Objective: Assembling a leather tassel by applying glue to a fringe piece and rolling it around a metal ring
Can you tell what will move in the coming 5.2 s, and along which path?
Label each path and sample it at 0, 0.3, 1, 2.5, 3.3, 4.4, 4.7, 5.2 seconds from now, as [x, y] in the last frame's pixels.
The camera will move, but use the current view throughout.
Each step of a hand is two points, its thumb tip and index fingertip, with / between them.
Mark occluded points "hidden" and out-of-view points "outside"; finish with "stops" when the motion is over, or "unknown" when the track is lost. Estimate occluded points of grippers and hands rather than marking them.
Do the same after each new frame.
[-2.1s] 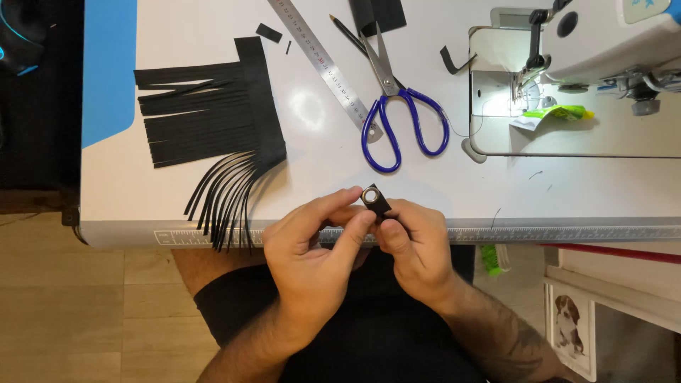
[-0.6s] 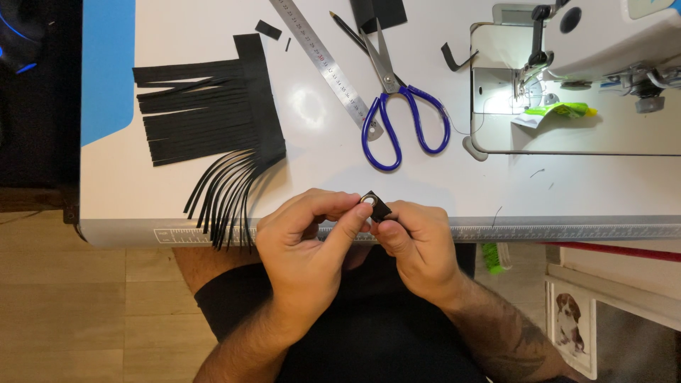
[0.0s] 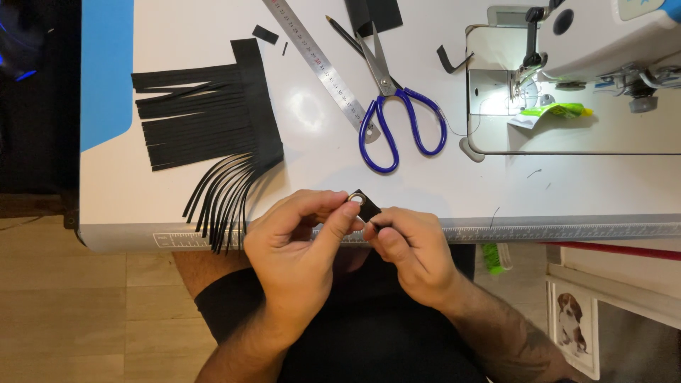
black leather tab with metal ring: [363, 205] [364, 209] [364, 203] [373, 206] [379, 208] stops
left hand: [356, 205]/[346, 200] [357, 207]/[349, 199] [363, 214]/[351, 191] [370, 217]/[358, 194] [376, 218]/[365, 198] [374, 217]/[364, 193] [372, 218]/[363, 192] [378, 217]/[364, 196]
right hand: [385, 229]/[366, 236] [390, 228]/[371, 241] [385, 218]/[359, 229] [397, 219]/[369, 238] [397, 221]/[374, 232] [394, 222]/[381, 245] [397, 220]/[372, 241] [393, 226]/[374, 236]

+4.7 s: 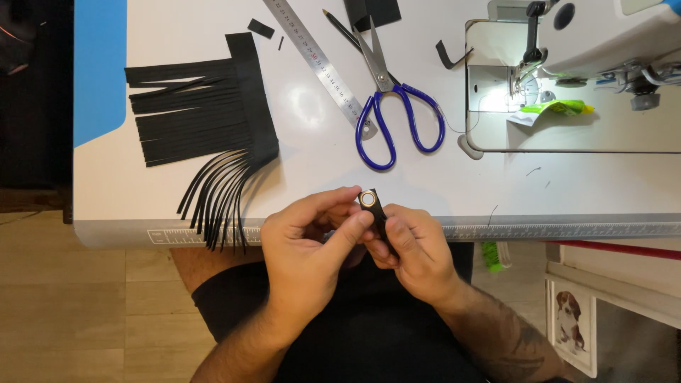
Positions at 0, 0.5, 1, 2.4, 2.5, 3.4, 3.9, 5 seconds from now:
black leather fringe piece: [210, 131] [210, 131] [210, 131] [210, 131] [210, 131] [210, 131] [210, 131] [246, 104]
black leather tab with metal ring: [371, 203] [373, 206] [378, 211] [379, 209] [379, 211] [368, 232] [359, 261] [644, 149]
black thread snips: [387, 238] hidden hidden hidden hidden [629, 190] [648, 138] [648, 138]
left hand: [366, 216]/[358, 190] [373, 216]/[358, 194] [370, 221]/[360, 196] [371, 217]/[360, 196] [371, 218]/[360, 197] [355, 229]/[357, 209] [347, 243]/[348, 253] [247, 177]/[261, 173]
right hand: [392, 219]/[367, 240] [387, 225]/[369, 235] [391, 228]/[382, 253] [391, 228]/[380, 251] [391, 228]/[379, 251] [618, 172]/[616, 157] [509, 185]/[516, 166] [643, 156]/[648, 148]

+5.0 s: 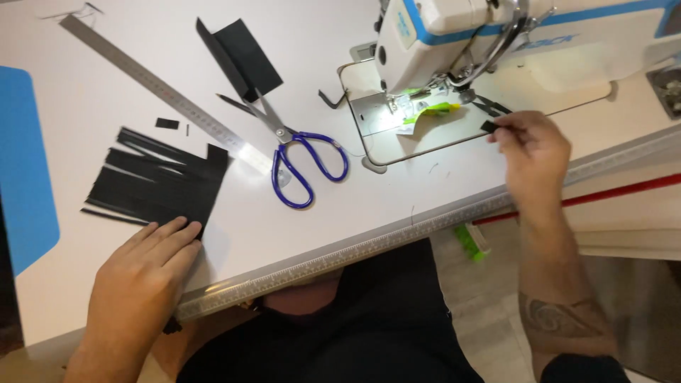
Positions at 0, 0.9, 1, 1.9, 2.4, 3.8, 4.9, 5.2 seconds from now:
black leather fringe piece: [162, 194] [134, 241] [141, 233] [170, 214] [164, 227] [137, 266] [121, 286] [121, 286]
black leather tab with metal ring: [491, 127] [369, 197] [355, 205] [498, 117] hidden [452, 128] stops
green glue tube: [427, 114] [427, 114] [427, 114] [427, 114] [417, 118] [358, 210] [271, 261] [279, 258]
small yellow cap: [455, 106] [455, 106] [455, 106] [455, 106] hidden [330, 249] [196, 283] hidden
left hand: [182, 254]/[194, 247] [89, 245]/[97, 252] [86, 228]/[94, 230] [216, 282]/[216, 270] [135, 253]/[126, 241] [246, 265]/[225, 231] [188, 295]/[203, 276] [194, 304]/[201, 299]
right hand: [500, 129]/[499, 123] [380, 191]/[369, 182] [366, 197]/[354, 193] [514, 120]/[507, 112] [430, 121]/[429, 103] [349, 209]/[351, 205] [247, 269]/[251, 251] [255, 266]/[255, 254]

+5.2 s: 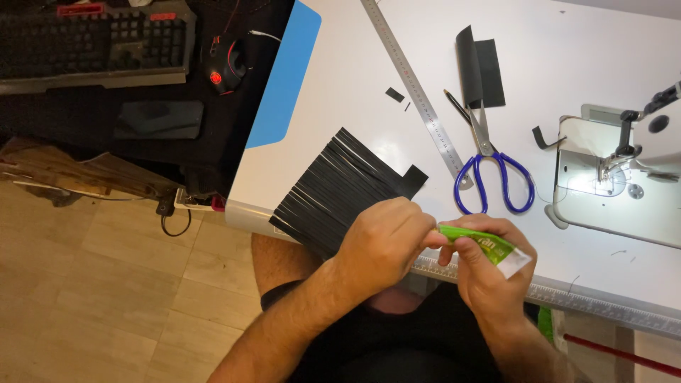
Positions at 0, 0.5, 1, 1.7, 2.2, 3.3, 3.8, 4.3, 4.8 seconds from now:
black leather fringe piece: [343, 194] [343, 194] [343, 194] [343, 194] [343, 194] [343, 194] [351, 192] [362, 198] [328, 200]
green glue tube: [485, 246] [486, 249] [486, 239] [484, 234] [471, 240] [509, 230] [512, 231] [589, 281] outside
small yellow cap: hidden hidden hidden [428, 228] [422, 224] [386, 136] stops
left hand: [443, 238]/[421, 238] [444, 234]/[413, 249] [434, 220]/[419, 235] [440, 232]/[441, 223] [424, 227]/[415, 230] [378, 139]/[389, 128] [405, 204]/[408, 199] [403, 270]/[401, 247] [361, 289]/[366, 267]
right hand: [458, 240]/[464, 231] [457, 250]/[465, 234] [460, 235]/[467, 223] [458, 229]/[468, 219] [449, 235]/[456, 226] [488, 217]/[499, 214] [492, 215]/[504, 211] [570, 266]/[577, 266] outside

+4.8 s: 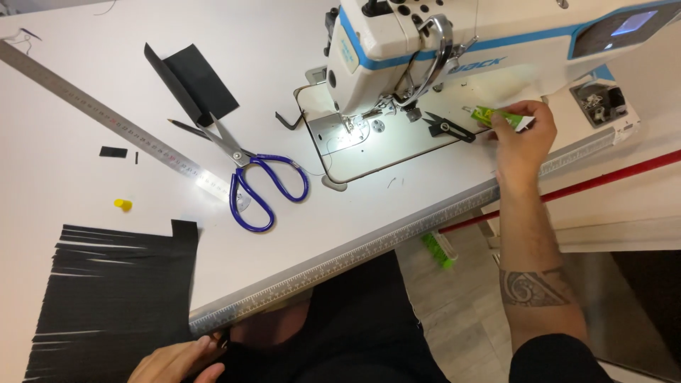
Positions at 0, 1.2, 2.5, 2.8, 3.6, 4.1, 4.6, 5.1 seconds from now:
black leather fringe piece: [119, 303] [145, 290] stops
green glue tube: [500, 118] [400, 214] [268, 302] [265, 300] [260, 305] [246, 316] [252, 313] [238, 319]
small yellow cap: [123, 204] hidden hidden [246, 295] [242, 310] [245, 307] [251, 309] [256, 304]
left hand: [221, 361]/[209, 339] [130, 212]/[131, 215] [220, 326]/[245, 305] [259, 298]/[239, 313] [255, 307]/[244, 320] [255, 305]/[253, 308] [266, 299]/[257, 310] [276, 301]/[261, 311]
right hand: [497, 115]/[509, 109] [394, 203]/[395, 192] [284, 285]/[273, 271] [285, 285]/[275, 269] [286, 289]/[279, 278] [279, 291]/[271, 282] [284, 291]/[278, 281] [284, 280]/[271, 277]

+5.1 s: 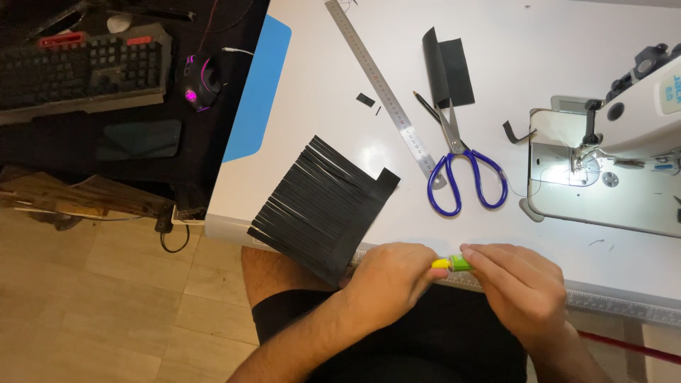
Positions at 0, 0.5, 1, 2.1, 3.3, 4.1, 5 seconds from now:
black leather fringe piece: [322, 207] [322, 207] [322, 207] [348, 173] [341, 175] stops
green glue tube: [462, 263] [440, 271] [410, 264] [500, 151] [487, 143] stops
small yellow cap: [439, 264] [425, 271] [393, 262] [485, 128] [470, 121] stops
left hand: [446, 273]/[424, 274] [422, 274]/[409, 273] [398, 265]/[394, 267] [314, 175]/[335, 165] [387, 279]/[377, 235] [363, 244]/[371, 235] [363, 237]/[358, 232]
right hand: [472, 260]/[467, 251] [447, 271]/[444, 260] [422, 266]/[421, 254] [496, 159]/[502, 145] [390, 253]/[388, 249] [385, 251]/[381, 241] [367, 230]/[367, 227]

